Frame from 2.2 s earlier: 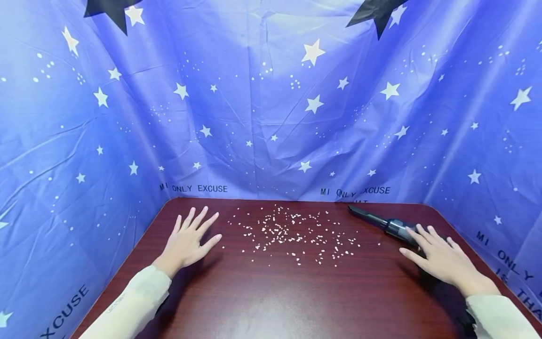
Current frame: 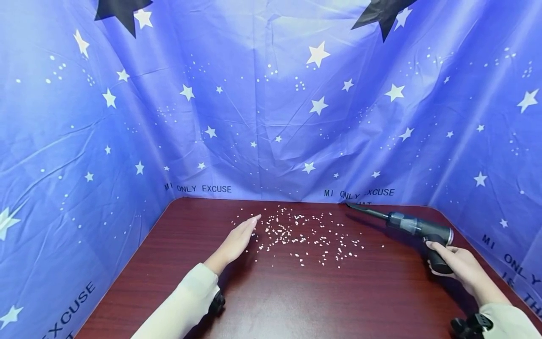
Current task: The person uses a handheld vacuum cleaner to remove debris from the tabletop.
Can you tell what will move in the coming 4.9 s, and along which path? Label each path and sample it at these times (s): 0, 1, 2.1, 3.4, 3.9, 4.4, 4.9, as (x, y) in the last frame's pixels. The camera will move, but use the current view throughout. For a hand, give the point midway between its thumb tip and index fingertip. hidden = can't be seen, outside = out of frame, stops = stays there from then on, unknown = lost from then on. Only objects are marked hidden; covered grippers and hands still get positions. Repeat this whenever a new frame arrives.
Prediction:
black handheld vacuum cleaner: (418, 228) (398, 211) (351, 203) (302, 207) (298, 210) (293, 211) (284, 210)
left hand: (261, 218) (291, 224) (319, 210) (283, 205) (280, 209) (277, 212) (269, 211)
right hand: (434, 251) (411, 231) (367, 221) (309, 224) (304, 226) (300, 225) (291, 225)

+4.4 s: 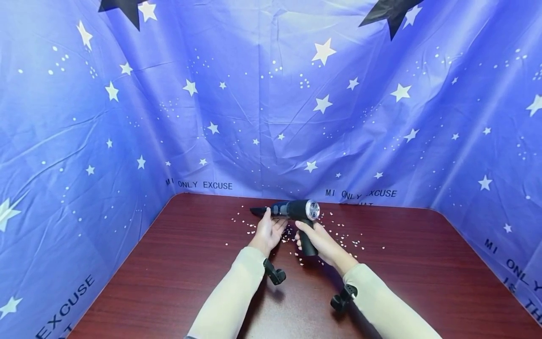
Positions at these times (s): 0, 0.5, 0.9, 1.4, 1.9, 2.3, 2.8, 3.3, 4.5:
black handheld vacuum cleaner: (294, 210) (285, 209) (285, 209) (282, 210) (290, 210) (300, 210) (306, 213) (306, 216) (317, 223)
left hand: (277, 211) (270, 209) (268, 210) (265, 213) (273, 215) (282, 216) (289, 220) (289, 223) (300, 234)
right hand: (300, 225) (291, 224) (293, 223) (292, 224) (303, 224) (314, 225) (322, 228) (323, 230) (338, 238)

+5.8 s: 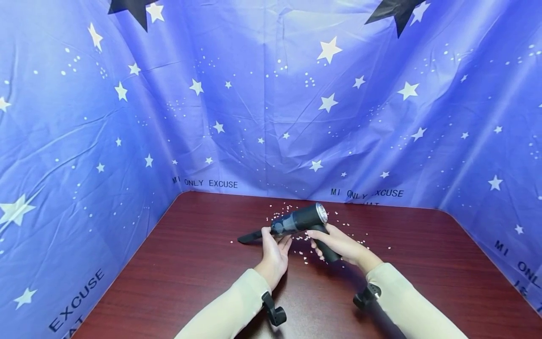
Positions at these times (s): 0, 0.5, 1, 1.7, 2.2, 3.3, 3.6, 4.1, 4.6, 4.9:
black handheld vacuum cleaner: (296, 221) (291, 221) (315, 208) (339, 205) (338, 209) (330, 208) (323, 207) (317, 207) (329, 209) (333, 211)
left hand: (281, 230) (278, 228) (298, 210) (324, 204) (326, 208) (316, 209) (310, 208) (305, 207) (315, 211) (318, 212)
right hand: (312, 235) (307, 234) (329, 224) (348, 221) (347, 224) (340, 225) (332, 223) (327, 222) (341, 225) (344, 228)

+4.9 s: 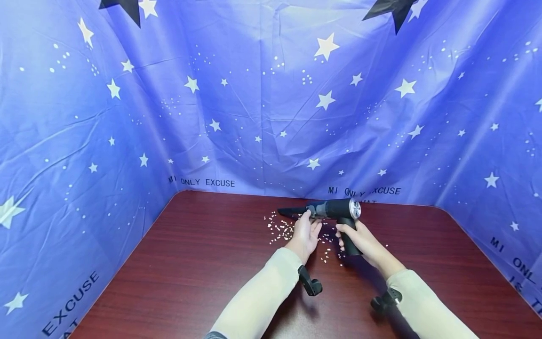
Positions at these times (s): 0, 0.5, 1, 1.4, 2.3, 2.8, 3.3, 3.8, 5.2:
black handheld vacuum cleaner: (330, 209) (326, 210) (320, 211) (323, 211) (330, 215) (331, 218) (336, 221) (335, 224) (345, 222)
left hand: (316, 211) (311, 212) (307, 214) (308, 216) (317, 220) (319, 223) (322, 227) (322, 231) (330, 223)
right hand: (342, 226) (338, 227) (334, 228) (337, 229) (345, 233) (349, 236) (354, 239) (357, 241) (366, 241)

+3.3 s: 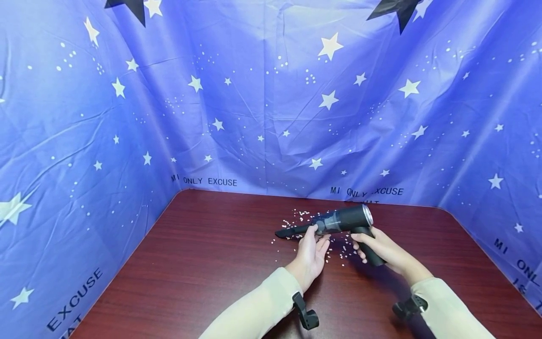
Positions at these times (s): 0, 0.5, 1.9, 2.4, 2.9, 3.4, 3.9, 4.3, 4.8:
black handheld vacuum cleaner: (338, 221) (337, 224) (348, 222) (358, 213) (360, 216) (356, 216) (346, 215) (343, 215) (351, 217)
left hand: (324, 227) (324, 231) (333, 223) (342, 207) (346, 212) (342, 213) (332, 212) (330, 213) (337, 216)
right hand: (356, 239) (359, 241) (368, 241) (371, 233) (372, 235) (367, 237) (357, 235) (356, 235) (366, 236)

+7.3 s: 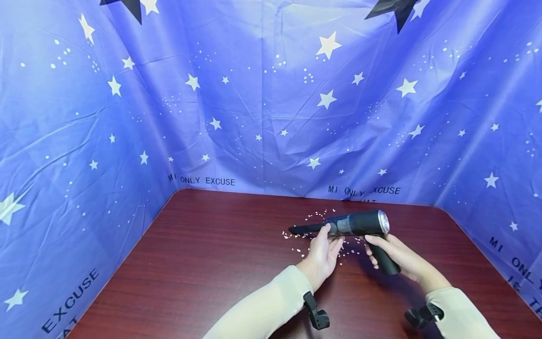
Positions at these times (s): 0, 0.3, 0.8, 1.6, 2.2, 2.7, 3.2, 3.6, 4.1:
black handheld vacuum cleaner: (351, 225) (346, 225) (350, 228) (370, 234) (376, 235) (383, 230) (378, 227) (372, 226) (368, 227)
left hand: (338, 226) (333, 228) (337, 232) (355, 242) (362, 243) (365, 235) (362, 230) (357, 229) (353, 230)
right hand: (371, 243) (366, 243) (370, 243) (393, 250) (401, 253) (403, 248) (398, 245) (391, 244) (387, 244)

